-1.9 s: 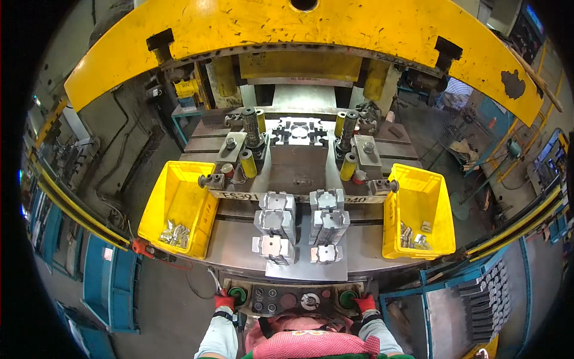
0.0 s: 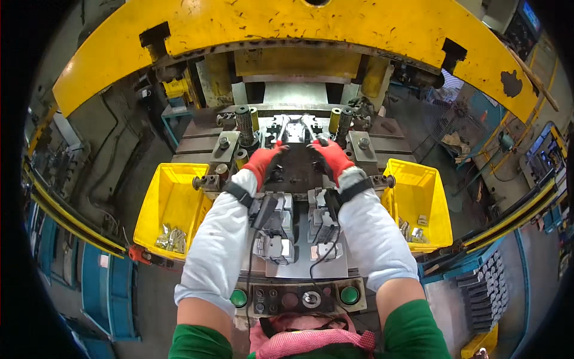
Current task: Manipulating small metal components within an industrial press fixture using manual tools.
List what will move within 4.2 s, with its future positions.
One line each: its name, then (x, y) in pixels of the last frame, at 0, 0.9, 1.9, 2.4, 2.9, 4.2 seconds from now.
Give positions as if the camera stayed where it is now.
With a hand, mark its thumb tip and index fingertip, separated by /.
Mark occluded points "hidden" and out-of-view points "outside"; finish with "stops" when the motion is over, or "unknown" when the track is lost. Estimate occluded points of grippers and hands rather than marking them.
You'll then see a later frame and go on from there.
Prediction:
metal pickup wand: (282, 131) (175, 249) (182, 300) (213, 287) (210, 286) (283, 130)
metal pickup wand: (311, 131) (346, 258) (420, 187) (367, 282) (365, 282) (305, 133)
flat notched metal blank: (326, 251) (329, 243) (290, 133) (290, 133) (290, 133) hidden
left hand: (281, 146)/(282, 150) (186, 275)/(195, 273) (203, 310)/(200, 309) (239, 298)/(220, 295) (237, 303)/(214, 298) (286, 146)/(285, 153)
right hand: (311, 146)/(312, 145) (357, 285)/(357, 269) (404, 219)/(406, 208) (352, 294)/(367, 290) (350, 294)/(366, 290) (308, 153)/(313, 148)

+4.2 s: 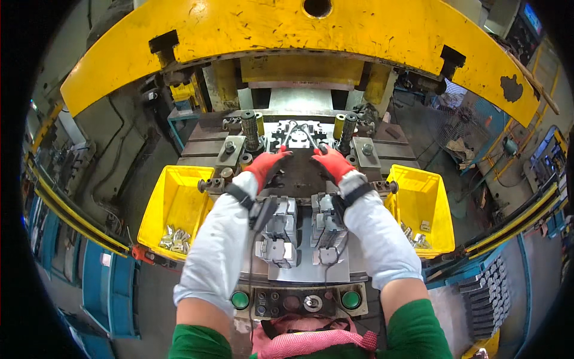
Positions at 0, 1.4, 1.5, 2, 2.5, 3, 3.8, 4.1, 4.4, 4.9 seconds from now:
metal pickup wand: (288, 136) (193, 246) (194, 257) (191, 287) (186, 296) (196, 295) (221, 286) (216, 289) (212, 288) (211, 288)
metal pickup wand: (310, 138) (315, 140) (309, 139) (337, 140) (305, 141) (313, 133) (410, 295) (370, 288) stops
flat notched metal blank: (328, 256) (303, 127) (297, 132) (292, 139) (293, 136) (296, 137) (296, 137) (296, 137) (296, 137) hidden
left hand: (291, 151)/(290, 158) (210, 279)/(207, 272) (207, 285)/(205, 279) (215, 303)/(210, 298) (209, 313)/(202, 309) (216, 310)/(214, 309) (241, 299)/(225, 297) (239, 303)/(217, 299) stops
right hand: (313, 158)/(318, 153) (318, 161)/(318, 157) (309, 156)/(311, 154) (338, 166)/(336, 162) (307, 153)/(309, 155) (316, 153)/(317, 153) (394, 303)/(401, 303) (353, 301)/(367, 296) stops

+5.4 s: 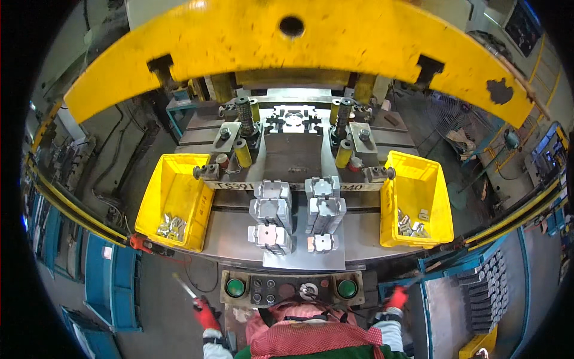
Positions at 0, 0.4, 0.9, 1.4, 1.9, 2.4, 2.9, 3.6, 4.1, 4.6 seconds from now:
metal pickup wand: (186, 287) (244, 141) (218, 147) (175, 233) (184, 231) (184, 256) (180, 278) (212, 274) (210, 273) (209, 283)
metal pickup wand: (413, 282) (328, 133) (384, 146) (340, 255) (315, 134) (303, 119) (374, 126) (367, 274) (367, 274) (378, 275)
flat notched metal blank: (323, 242) (323, 242) (323, 242) (321, 242) (301, 121) (294, 118) (291, 121) (291, 121) hidden hidden
left hand: (199, 297)/(204, 300) (241, 159)/(243, 164) (219, 166)/(227, 168) (183, 257)/(185, 262) (201, 264)/(202, 257) (200, 282)/(204, 278) (205, 294)/(200, 292) (236, 290)/(215, 286) (232, 289)/(215, 285) (225, 291)/(219, 293)
right hand: (400, 284)/(401, 286) (335, 164)/(335, 153) (383, 175)/(385, 161) (352, 281)/(354, 267) (321, 160)/(319, 157) (301, 135)/(303, 137) (370, 158)/(368, 150) (350, 289)/(368, 283) (349, 288)/(366, 283) (374, 283)/(377, 282)

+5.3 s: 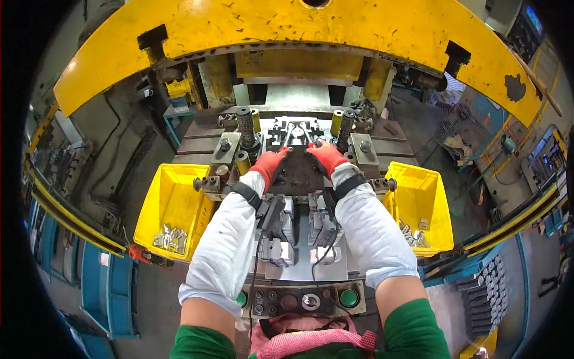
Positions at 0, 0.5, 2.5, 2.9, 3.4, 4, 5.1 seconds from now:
metal pickup wand: (288, 136) (178, 229) (225, 280) (221, 280) (220, 279) (178, 292) (175, 236)
metal pickup wand: (308, 136) (431, 243) (379, 286) (370, 285) (369, 285) (434, 281) (420, 257)
left hand: (284, 150)/(280, 157) (184, 248)/(186, 254) (237, 294)/(231, 296) (233, 293)/(221, 294) (232, 292)/(221, 294) (204, 302)/(198, 302) (183, 261)/(182, 262)
right hand: (307, 147)/(312, 146) (426, 266)/(431, 258) (368, 296)/(373, 295) (354, 299)/(371, 294) (354, 299)/(372, 293) (419, 287)/(421, 287) (411, 281)/(421, 269)

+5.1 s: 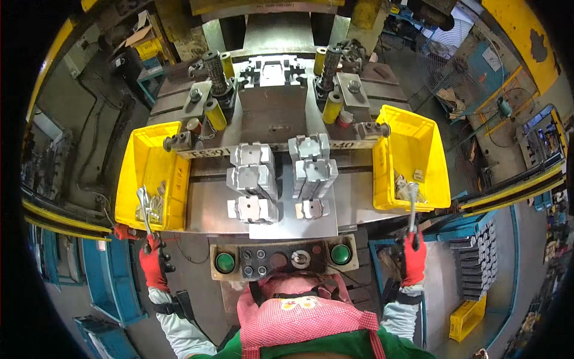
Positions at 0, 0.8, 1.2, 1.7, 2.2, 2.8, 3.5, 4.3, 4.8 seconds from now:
metal pickup wand: (145, 213) (166, 215) (168, 245) (204, 252) (202, 246) (201, 245) (188, 132) (148, 211) (160, 215)
metal pickup wand: (413, 211) (302, 77) (294, 74) (384, 240) (361, 238) (361, 238) (363, 115) (418, 206) (345, 210)
flat notched metal blank: (312, 208) (295, 64) (282, 74) (277, 74) (277, 74) hidden hidden hidden hidden
flat notched metal blank: hidden (314, 209) (314, 209) (314, 209) (314, 209) (314, 209) (314, 209) (314, 209) (323, 192)
left hand: (158, 238)/(158, 240) (181, 245)/(185, 243) (188, 266)/(185, 265) (223, 262)/(218, 262) (226, 260)/(209, 258) (228, 259)/(207, 257) (192, 156)/(189, 146) (160, 236)/(163, 242) (181, 248)/(179, 243)
right hand: (404, 239)/(414, 225) (309, 102)/(307, 100) (301, 91)/(300, 93) (370, 254)/(387, 245) (344, 253)/(363, 245) (344, 251)/(363, 244) (365, 140)/(371, 124) (411, 233)/(420, 221) (362, 245)/(361, 223)

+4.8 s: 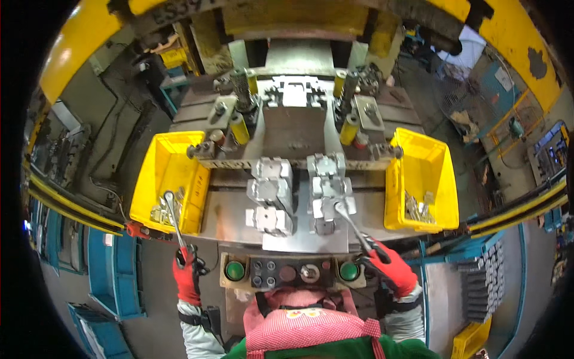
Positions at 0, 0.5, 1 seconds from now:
metal pickup wand: (175, 220) (184, 233) (191, 267)
metal pickup wand: (353, 226) (303, 99) (420, 148)
flat notched metal blank: (333, 208) (293, 92) (285, 95)
left hand: (193, 253)/(191, 248) (200, 262)/(201, 262) (211, 286)/(204, 284)
right hand: (368, 260)/(368, 239) (303, 115)/(307, 115) (404, 184)/(412, 171)

